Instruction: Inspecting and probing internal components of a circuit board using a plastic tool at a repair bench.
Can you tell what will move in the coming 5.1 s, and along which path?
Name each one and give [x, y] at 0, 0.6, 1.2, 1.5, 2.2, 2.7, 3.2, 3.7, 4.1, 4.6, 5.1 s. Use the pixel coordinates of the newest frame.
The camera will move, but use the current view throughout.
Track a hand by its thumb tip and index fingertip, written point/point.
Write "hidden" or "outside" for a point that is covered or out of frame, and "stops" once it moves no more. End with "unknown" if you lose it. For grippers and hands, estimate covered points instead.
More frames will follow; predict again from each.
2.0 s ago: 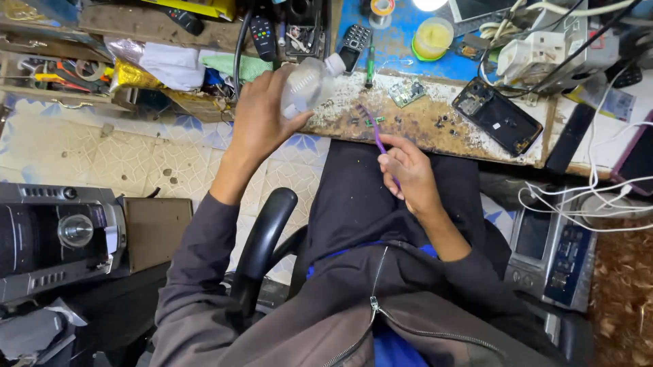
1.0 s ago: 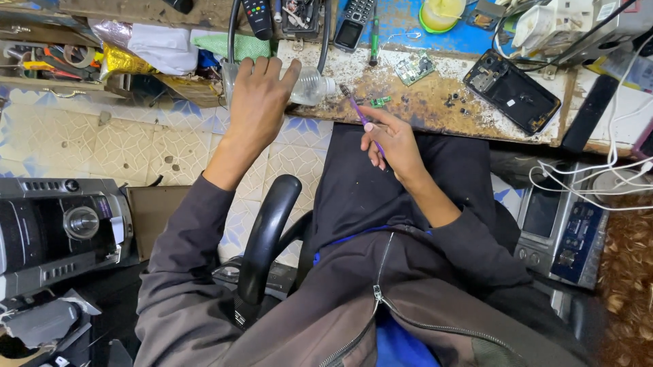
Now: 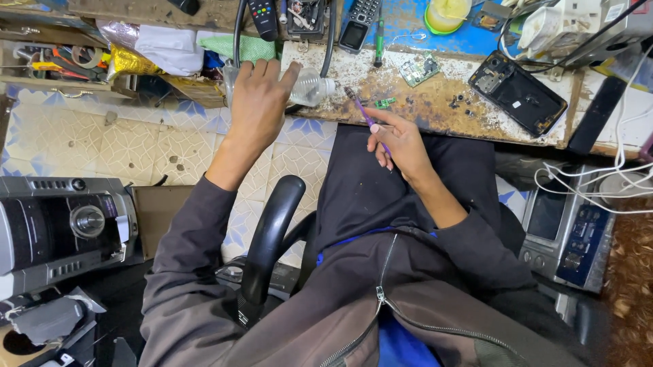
clear plastic bottle: [282, 87] [280, 86] [283, 60] [296, 59] [304, 57] stops
purple toothbrush: [368, 122] [368, 122] [416, 112] [433, 113] [424, 109] [420, 111] [409, 120] [405, 123] [405, 122] [415, 116] [406, 120]
left hand: [263, 90]/[292, 65] [263, 89]/[289, 65] [294, 52]/[260, 17] [311, 56]/[269, 25] [375, 108]/[379, 91] [380, 98]/[378, 97] stops
right hand: [371, 127]/[363, 110] [371, 127]/[363, 111] [419, 117]/[410, 98] [437, 118]/[429, 100] [431, 116]/[423, 101] [426, 128]/[424, 107] [412, 136]/[409, 117] [408, 137]/[403, 118] [409, 138]/[404, 117] [418, 132]/[418, 114] [412, 136]/[406, 116]

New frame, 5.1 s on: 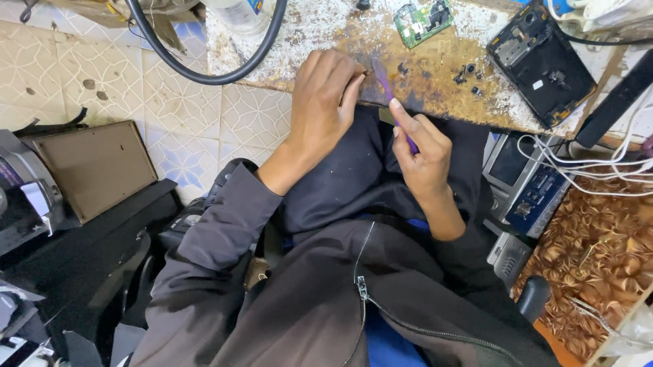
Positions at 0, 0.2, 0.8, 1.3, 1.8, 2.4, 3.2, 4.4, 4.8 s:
purple toothbrush: [394, 105] [396, 104] [401, 105] [406, 101] [405, 102] stops
right hand: [398, 125]/[395, 102] [401, 123]/[396, 101] [405, 128]/[405, 100] [408, 125]/[411, 99] [407, 122]/[407, 97] [403, 123]/[403, 97] [401, 124]/[395, 99] [409, 123]/[405, 97] [407, 122]/[400, 96]

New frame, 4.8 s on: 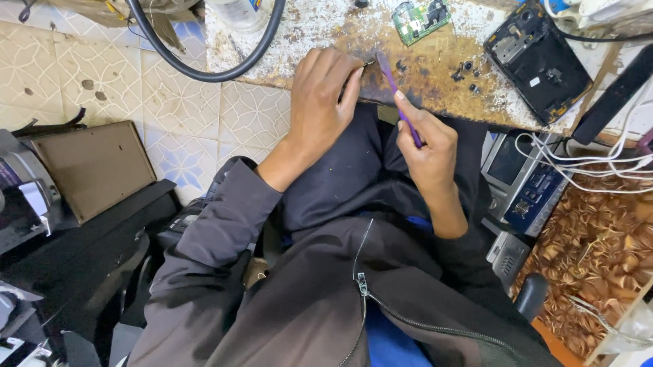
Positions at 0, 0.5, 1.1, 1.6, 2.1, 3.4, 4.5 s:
purple toothbrush: [399, 100] [399, 100] [399, 99] [402, 100] [398, 102] [423, 92] [407, 105]
small green circuit board: [367, 63] [368, 63] [366, 64] [367, 66] [366, 67] [375, 71] [369, 76]
left hand: [358, 68]/[357, 71] [359, 69]/[358, 71] [357, 70]/[357, 71] [356, 70]/[356, 73] [358, 69]/[356, 71] [361, 82]/[356, 86] [372, 84]/[383, 62]
right hand: [405, 120]/[398, 94] [405, 119]/[398, 93] [403, 121]/[403, 94] [405, 123]/[407, 95] [402, 121]/[399, 97] [422, 122]/[427, 94] [419, 126]/[406, 101]

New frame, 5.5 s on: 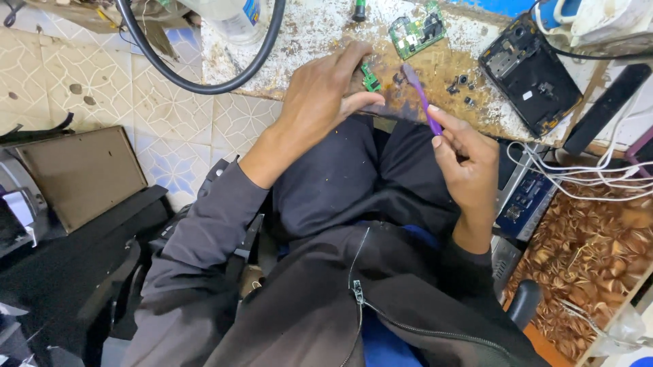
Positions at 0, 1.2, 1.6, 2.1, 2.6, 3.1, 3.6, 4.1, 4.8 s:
purple toothbrush: [428, 110] [402, 127] [392, 123] [392, 117] [396, 127] [402, 127] [399, 124] [407, 123] [391, 119]
left hand: [386, 104]/[368, 54] [369, 89]/[368, 62] [373, 90]/[362, 75] [369, 93]/[363, 73] [368, 93]/[361, 77] [372, 92]/[363, 76] stops
right hand: [438, 134]/[433, 109] [408, 152]/[406, 126] [400, 148]/[398, 124] [399, 138]/[393, 113] [409, 151]/[395, 125] [415, 151]/[402, 126] [412, 147]/[398, 121] [418, 147]/[409, 122] [399, 142]/[392, 116]

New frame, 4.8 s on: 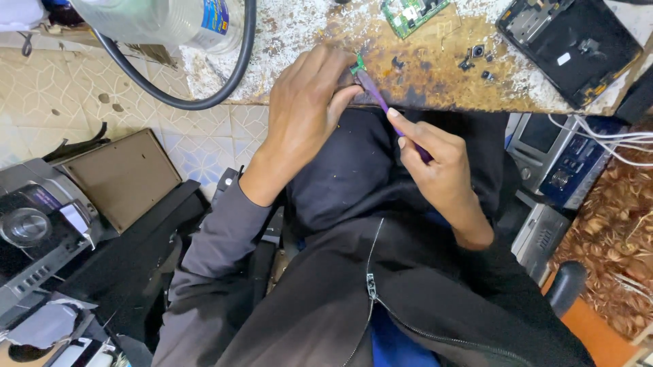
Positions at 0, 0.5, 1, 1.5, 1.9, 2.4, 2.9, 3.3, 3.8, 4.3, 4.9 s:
left hand: [368, 86]/[350, 70] [363, 89]/[350, 72] [367, 87]/[349, 67] [363, 92]/[350, 62] [345, 57]/[339, 67] [350, 57]/[337, 75] [348, 58]/[334, 73] stops

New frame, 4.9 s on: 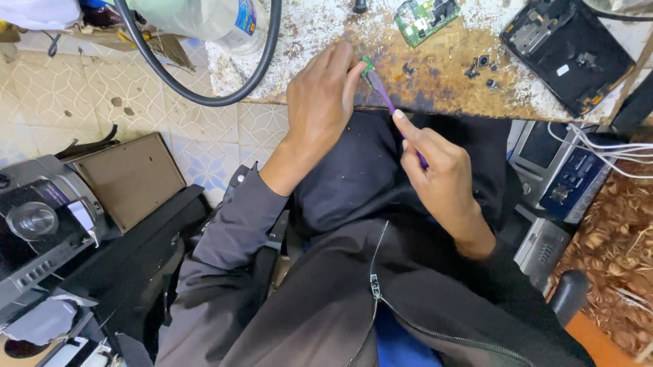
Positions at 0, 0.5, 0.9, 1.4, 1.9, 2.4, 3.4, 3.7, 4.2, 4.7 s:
purple toothbrush: [395, 115] [391, 113] [400, 116] [400, 112] [391, 114] [391, 115] [397, 117] [405, 119] [408, 112] [408, 112]
right hand: [410, 140]/[396, 113] [406, 137]/[391, 111] [413, 141]/[400, 113] [414, 137]/[401, 108] [405, 139]/[393, 111] [405, 139]/[393, 110] [411, 142]/[399, 114] [421, 143]/[407, 118] [422, 137]/[408, 111] [422, 138]/[410, 111]

